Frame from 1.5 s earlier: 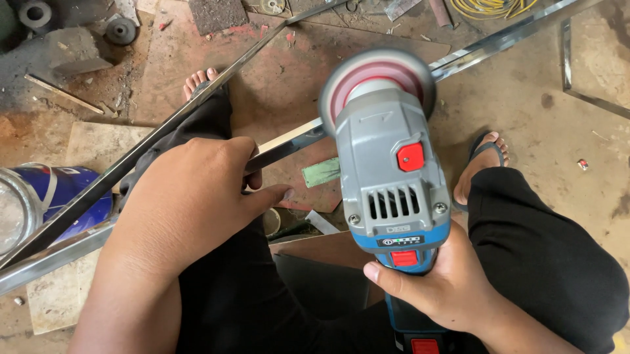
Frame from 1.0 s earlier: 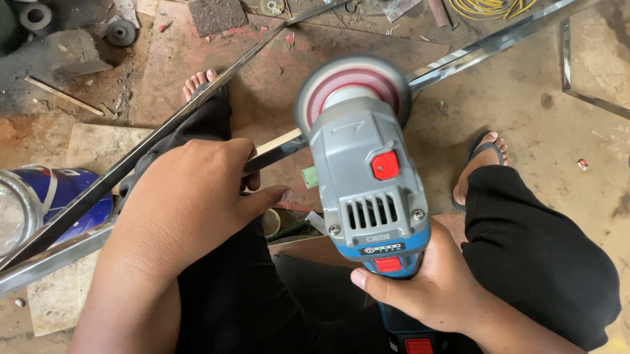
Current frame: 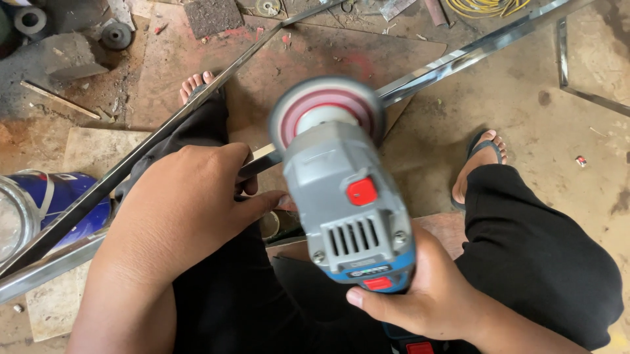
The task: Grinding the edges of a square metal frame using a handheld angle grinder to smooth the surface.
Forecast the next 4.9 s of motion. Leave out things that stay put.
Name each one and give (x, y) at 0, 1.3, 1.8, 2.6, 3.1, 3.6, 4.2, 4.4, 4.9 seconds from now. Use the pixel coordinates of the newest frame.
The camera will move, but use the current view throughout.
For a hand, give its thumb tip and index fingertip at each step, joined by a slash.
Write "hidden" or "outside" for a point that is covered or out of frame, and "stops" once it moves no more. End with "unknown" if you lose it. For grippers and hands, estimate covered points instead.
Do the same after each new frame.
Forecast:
blue and grey cordless angle grinder: (356, 231) (525, 168) (521, 170) (508, 177) (518, 171) (540, 166) (526, 166) (520, 168) (486, 186)
shiny square-tube metal frame: (264, 158) (345, 119) (347, 116) stops
right hand: (362, 300)/(354, 239) (466, 223)/(469, 191) (463, 221)/(467, 194) (453, 228)/(457, 204) (460, 222)/(466, 195) (475, 215)/(478, 188) (467, 217)/(472, 190) (462, 220)/(467, 191) (436, 238)/(440, 218)

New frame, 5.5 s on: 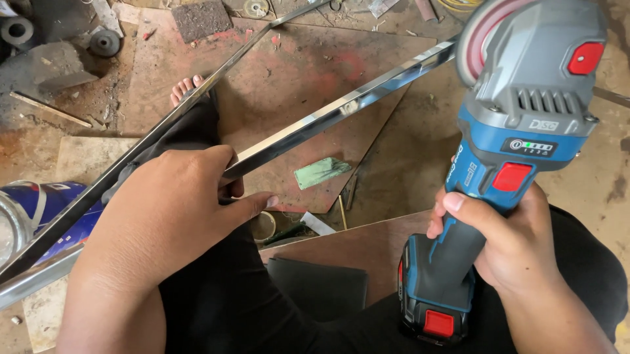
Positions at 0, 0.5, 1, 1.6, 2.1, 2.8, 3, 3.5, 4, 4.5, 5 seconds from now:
blue and grey cordless angle grinder: (514, 152) (499, 153) (481, 162) (456, 174) (415, 190) (349, 216) (338, 222) (413, 198) (503, 162) (489, 164) (466, 177)
shiny square-tube metal frame: (330, 115) (330, 112) (331, 111) (328, 111) (325, 114) (267, 146) (255, 152) (318, 117) (332, 109) stops
right hand: (456, 204)/(460, 178) (446, 205)/(452, 178) (432, 215)/(436, 191) (413, 228)/(416, 204) (388, 249)/(393, 212) (352, 278)/(351, 215) (348, 285)/(345, 211) (384, 261)/(386, 226) (450, 216)/(452, 188) (441, 216)/(444, 185) (422, 229)/(422, 206)

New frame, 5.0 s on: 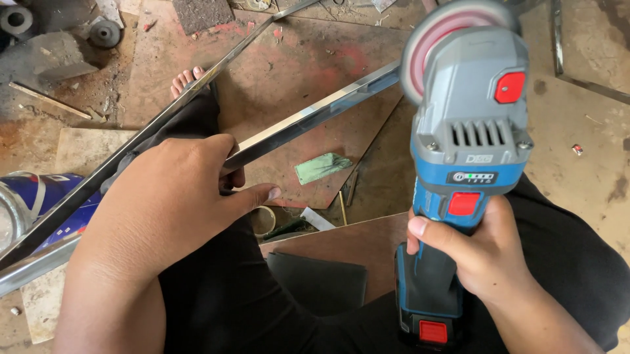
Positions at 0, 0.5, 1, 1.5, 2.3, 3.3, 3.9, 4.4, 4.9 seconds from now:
blue and grey cordless angle grinder: (467, 175) (422, 190) (374, 203) (337, 222) (446, 195) (528, 191) (440, 181) (448, 170) (438, 169)
shiny square-tube metal frame: (330, 106) (325, 109) (290, 128) (254, 149) (311, 107) (299, 105) (312, 109) (321, 108) (317, 111)
left hand: (262, 194)/(222, 192) (263, 195)/(223, 190) (260, 194)/(223, 187) (259, 198)/(223, 186) (201, 195)/(175, 164) (144, 204)/(121, 192) (171, 201)/(122, 221) (166, 197)/(119, 235) (169, 193)/(123, 234)
right hand: (421, 228)/(421, 204) (392, 251)/(396, 222) (365, 267)/(362, 236) (346, 286)/(340, 221) (394, 267)/(395, 237) (485, 208)/(445, 239) (453, 243)/(400, 188) (476, 220)/(401, 179) (455, 213)/(399, 181)

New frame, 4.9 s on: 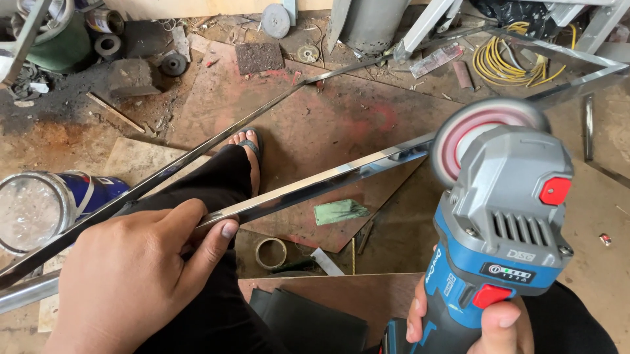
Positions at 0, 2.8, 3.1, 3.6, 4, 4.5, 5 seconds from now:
blue and grey cordless angle grinder: (492, 251) (518, 272) (580, 259) (592, 255) (585, 256) (561, 246) (575, 254)
shiny square-tube metal frame: (369, 164) (366, 169) (367, 167) (375, 158) (367, 162) (370, 141) (375, 145)
left hand: (220, 223)/(173, 256) (234, 238)/(208, 211) (219, 240)/(197, 215) (144, 267)/(146, 234) (188, 250)/(180, 222) (210, 218)/(196, 196) (203, 223)/(182, 206)
right hand: (513, 306)/(445, 249) (518, 294)/(476, 353) (502, 253)/(480, 318) (510, 255)/(486, 316) (510, 255)/(486, 316) (489, 250)/(474, 315) (499, 255)/(479, 320)

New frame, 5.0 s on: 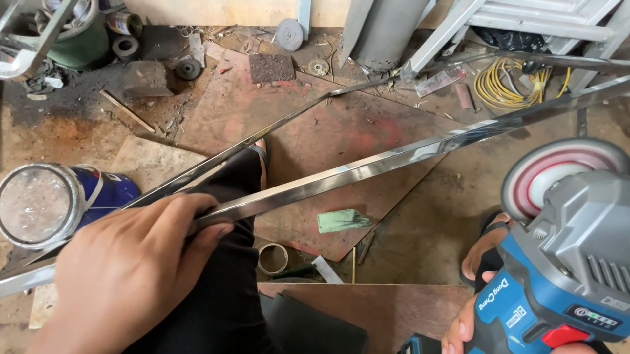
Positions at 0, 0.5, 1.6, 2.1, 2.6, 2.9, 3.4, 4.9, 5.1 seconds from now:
blue and grey cordless angle grinder: (561, 275) (565, 281) (565, 279) (554, 285) (539, 294) (516, 291) (522, 291) (501, 317) (511, 319)
shiny square-tube metal frame: (384, 161) (387, 190) (418, 221) (408, 200) (405, 161) (388, 155) (375, 214) (368, 207) (373, 201)
left hand: (216, 224)/(198, 205) (178, 272)/(166, 247) (195, 320)/(178, 298) (249, 268)/(231, 246) (261, 212)/(239, 196) (266, 206)/(246, 173) (255, 256)/(243, 232) (167, 307)/(155, 269) (157, 305)/(153, 272)

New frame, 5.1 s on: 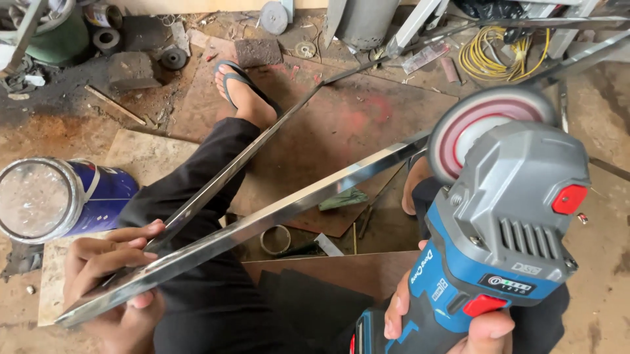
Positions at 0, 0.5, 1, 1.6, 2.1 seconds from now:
blue and grey cordless angle grinder: (489, 258) (464, 257) (450, 252) (458, 248) (461, 248)
left hand: (153, 281)/(146, 253) (136, 302)/(128, 262) (145, 307)/(135, 273) (149, 310)/(140, 269) (147, 304)/(139, 266)
right hand: (514, 323)/(430, 238) (477, 314)/(412, 240) (461, 304)/(421, 231) (466, 297)/(418, 227) (467, 299)/(412, 241)

